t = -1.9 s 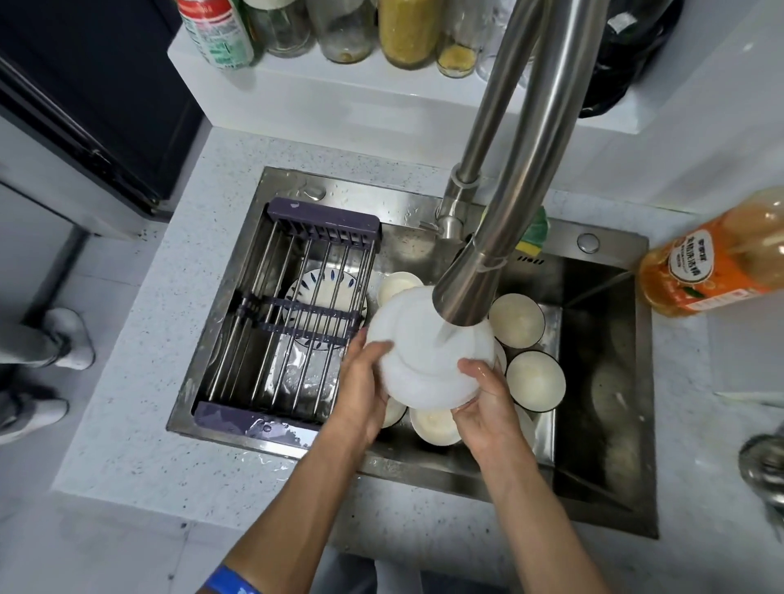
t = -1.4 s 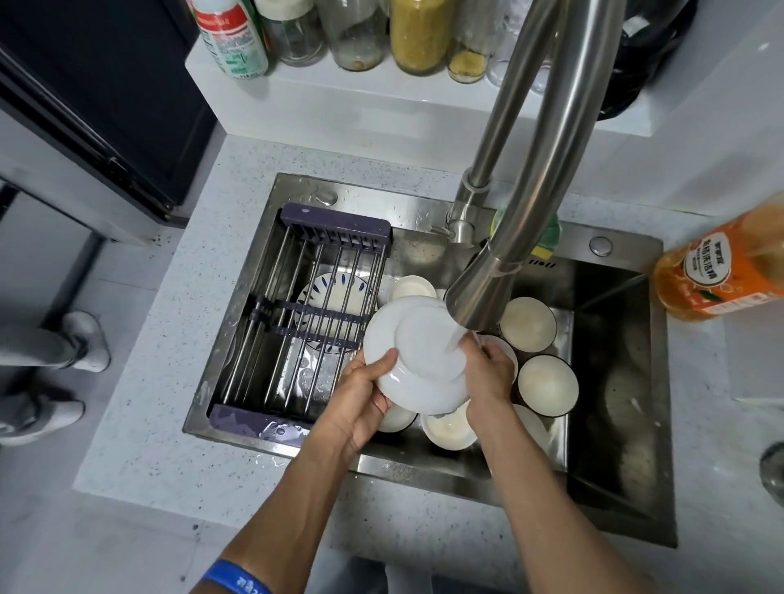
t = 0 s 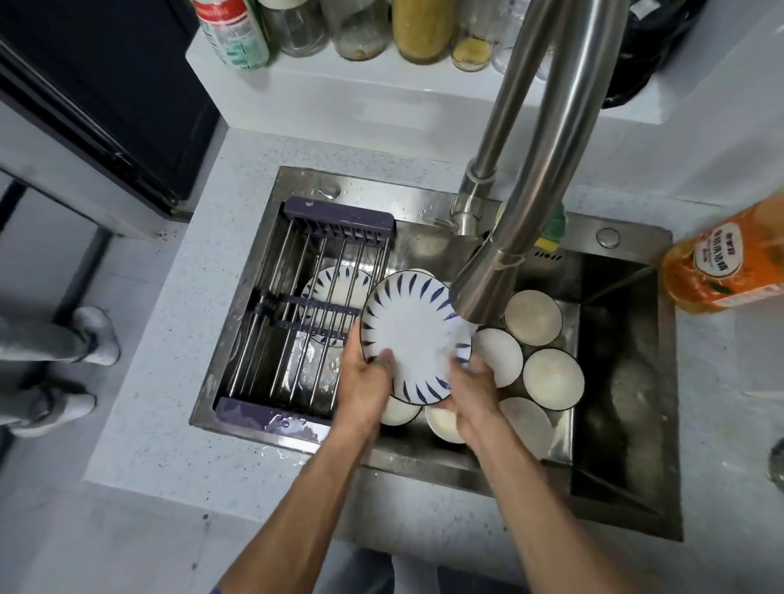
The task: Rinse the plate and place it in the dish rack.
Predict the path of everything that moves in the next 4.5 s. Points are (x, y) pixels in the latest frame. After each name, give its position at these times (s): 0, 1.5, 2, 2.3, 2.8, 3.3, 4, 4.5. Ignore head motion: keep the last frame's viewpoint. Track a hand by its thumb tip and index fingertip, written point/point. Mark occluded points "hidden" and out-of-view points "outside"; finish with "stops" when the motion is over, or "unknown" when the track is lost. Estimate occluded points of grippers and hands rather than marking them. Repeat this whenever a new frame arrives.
white plate with blue rim pattern: (416, 338) (465, 351) (450, 351) (435, 353) (462, 350) (443, 356) (425, 342) (461, 363)
left hand: (388, 357)/(381, 320) (433, 356)/(433, 344) (414, 343)/(417, 333) (402, 351)/(403, 337) (425, 336)/(422, 332) (412, 355)/(420, 344) (386, 343)/(386, 331) (421, 358)/(419, 348)
right hand: (451, 349)/(447, 353) (523, 359)/(508, 354) (493, 358)/(489, 346) (478, 364)/(471, 360) (484, 376)/(485, 366) (478, 365)/(467, 352) (454, 355)/(449, 350) (515, 362)/(504, 349)

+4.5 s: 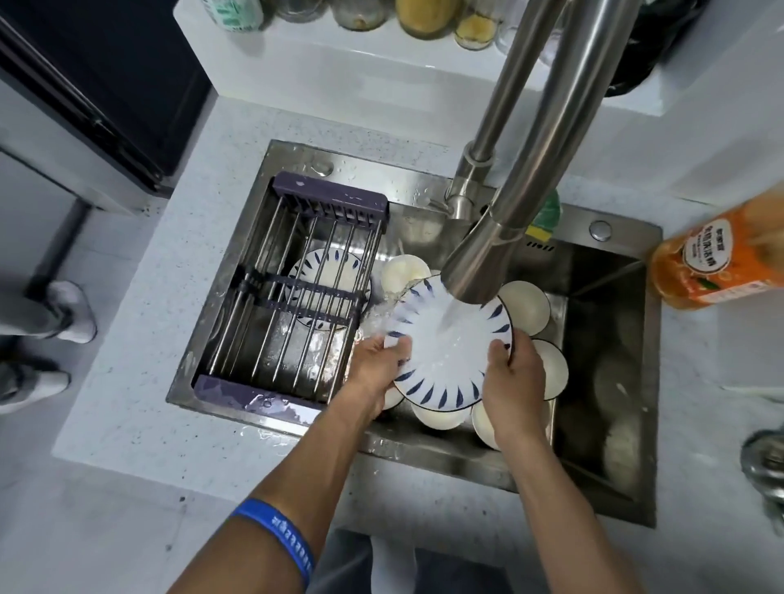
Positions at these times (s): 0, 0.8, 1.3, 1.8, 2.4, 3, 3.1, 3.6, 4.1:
white plate with blue rim pattern: (448, 344) (446, 357) (419, 335) (451, 318) (424, 316) (434, 334) (430, 338) (442, 328) (413, 336)
left hand: (408, 338)/(407, 328) (385, 325)/(408, 328) (376, 324)/(372, 313) (412, 332)/(412, 320) (387, 329)/(387, 308) (456, 361)/(451, 328) (449, 358)/(445, 317) (404, 347)/(407, 330) (362, 332)/(373, 322)
right hand: (503, 345)/(492, 331) (400, 337)/(423, 299) (442, 323)/(456, 287) (485, 347)/(482, 329) (458, 336)/(455, 326) (453, 363)/(451, 350) (452, 362)/(452, 348) (483, 335)/(476, 329) (441, 344)/(436, 335)

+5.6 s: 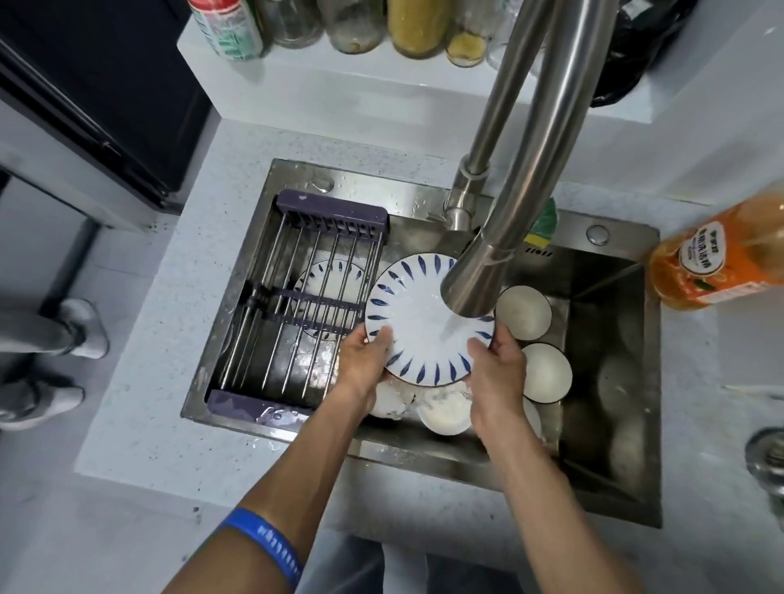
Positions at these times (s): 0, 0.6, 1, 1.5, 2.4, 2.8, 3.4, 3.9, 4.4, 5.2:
white plate with blue rim pattern: (430, 321) (425, 340) (472, 353) (419, 347) (435, 334) (427, 333) (423, 348) (342, 332) (312, 291) (319, 279)
left hand: (392, 333)/(397, 324) (398, 327)/(396, 317) (419, 313)/(425, 318) (397, 339)/(395, 328) (396, 355)/(391, 321) (383, 313)/(395, 316) (391, 387)/(421, 340) (317, 345)/(294, 335) (297, 302)/(281, 299) (304, 307)/(291, 295)
right hand: (471, 345)/(473, 314) (418, 366)/(421, 348) (480, 374)/(474, 349) (453, 346)/(451, 344) (456, 360)/(467, 325) (448, 353)/(448, 337) (411, 336)/(418, 329) (351, 342)/(360, 317) (325, 288)/(365, 272) (385, 341)/(380, 334)

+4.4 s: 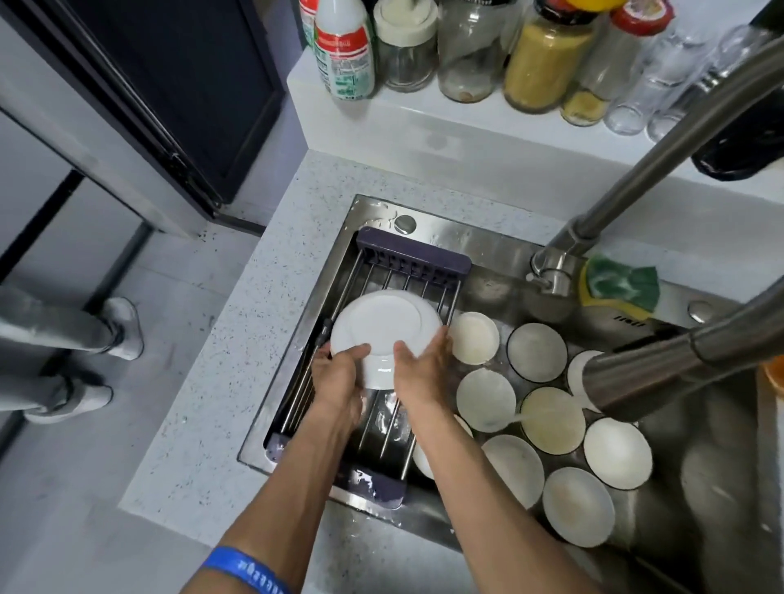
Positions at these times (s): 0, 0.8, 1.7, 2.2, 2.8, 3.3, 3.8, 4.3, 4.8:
white plate with blue rim pattern: hidden hidden (436, 373) (518, 413) (522, 417) (517, 398) (567, 442) (563, 447) (544, 441)
left hand: (376, 351)/(352, 343) (378, 355)/(364, 340) (402, 353)/(393, 322) (472, 406)/(462, 370) (456, 420)/(462, 388) (467, 410)/(468, 380) (492, 439)/(497, 432) (489, 395)/(509, 402) (473, 392)/(498, 403)
right hand: (405, 338)/(445, 324) (452, 398)/(447, 389) (461, 392)/(463, 403) (549, 453)/(541, 461) (545, 461)/(541, 447) (542, 424)/(536, 417) (631, 447)/(630, 459) (507, 437)/(496, 397) (490, 411)/(487, 375)

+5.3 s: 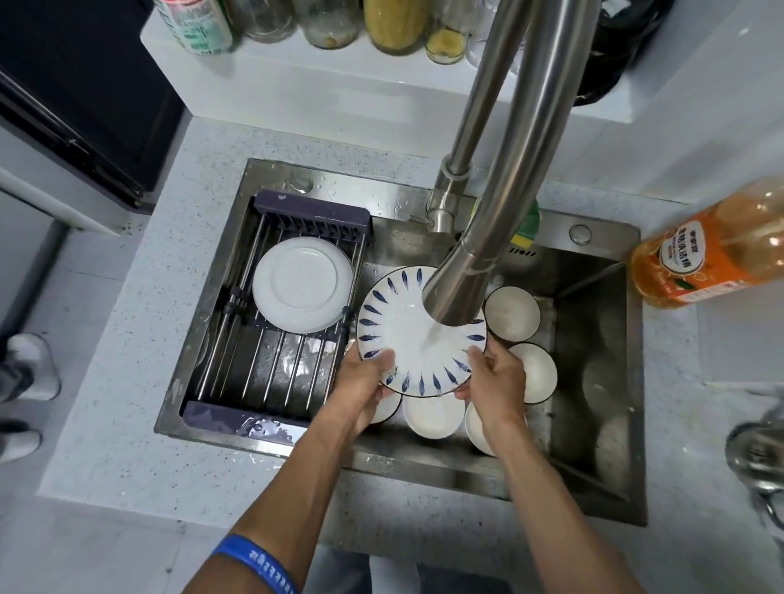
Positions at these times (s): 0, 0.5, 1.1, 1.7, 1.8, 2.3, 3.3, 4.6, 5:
white plate with blue rim pattern: (421, 332) (414, 348) (440, 348) (426, 350) (436, 343) (451, 344) (401, 353) (419, 354) (435, 349)
left hand: (398, 361)/(397, 340) (378, 356)/(379, 328) (449, 395)/(445, 355) (412, 351)/(422, 346) (414, 344)/(427, 339) (399, 333)/(421, 339) (387, 357)/(390, 341) (412, 398)/(426, 390) (393, 354)/(383, 335)
right hand: (471, 352)/(460, 351) (449, 362)/(441, 355) (480, 367)/(466, 359) (462, 365)/(470, 344) (484, 361)/(493, 347) (475, 358)/(475, 347) (400, 326)/(398, 313) (457, 344)/(446, 338) (471, 364)/(475, 325)

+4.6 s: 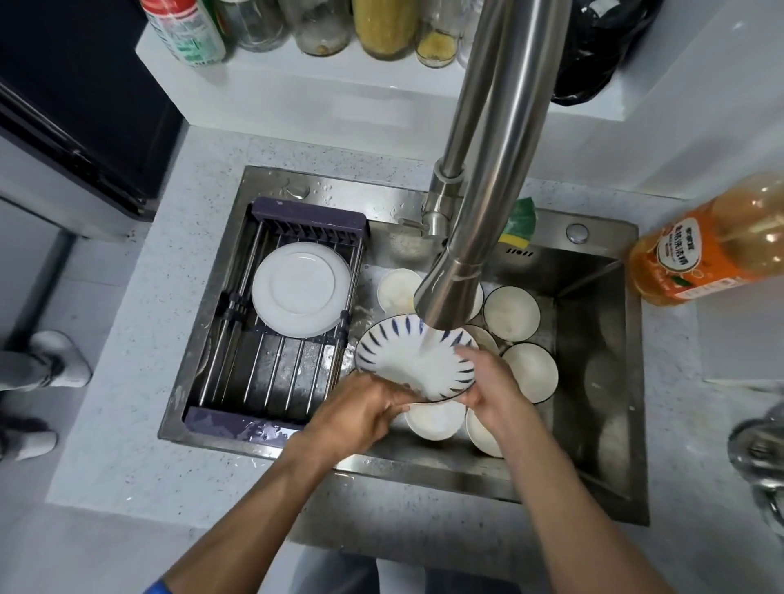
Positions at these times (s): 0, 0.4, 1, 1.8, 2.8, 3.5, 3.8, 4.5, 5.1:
white plate with blue rim pattern: (416, 358) (432, 351) (421, 344) (424, 353) (419, 355) (430, 354) (427, 344) (403, 346) (405, 361)
left hand: (410, 401)/(424, 393) (391, 357)/(381, 339) (391, 364)/(389, 335) (384, 354)/(392, 345) (362, 331)/(384, 333) (388, 367)/(388, 356) (393, 355)/(395, 342) (384, 376)/(384, 356) (363, 368)/(371, 350)
right hand: (455, 346)/(444, 341) (468, 366)/(472, 328) (441, 360)/(436, 352) (468, 363)/(459, 357) (374, 375)/(361, 341) (480, 350)/(480, 324) (447, 372)/(456, 349) (451, 360)/(441, 351) (440, 371)/(435, 362)

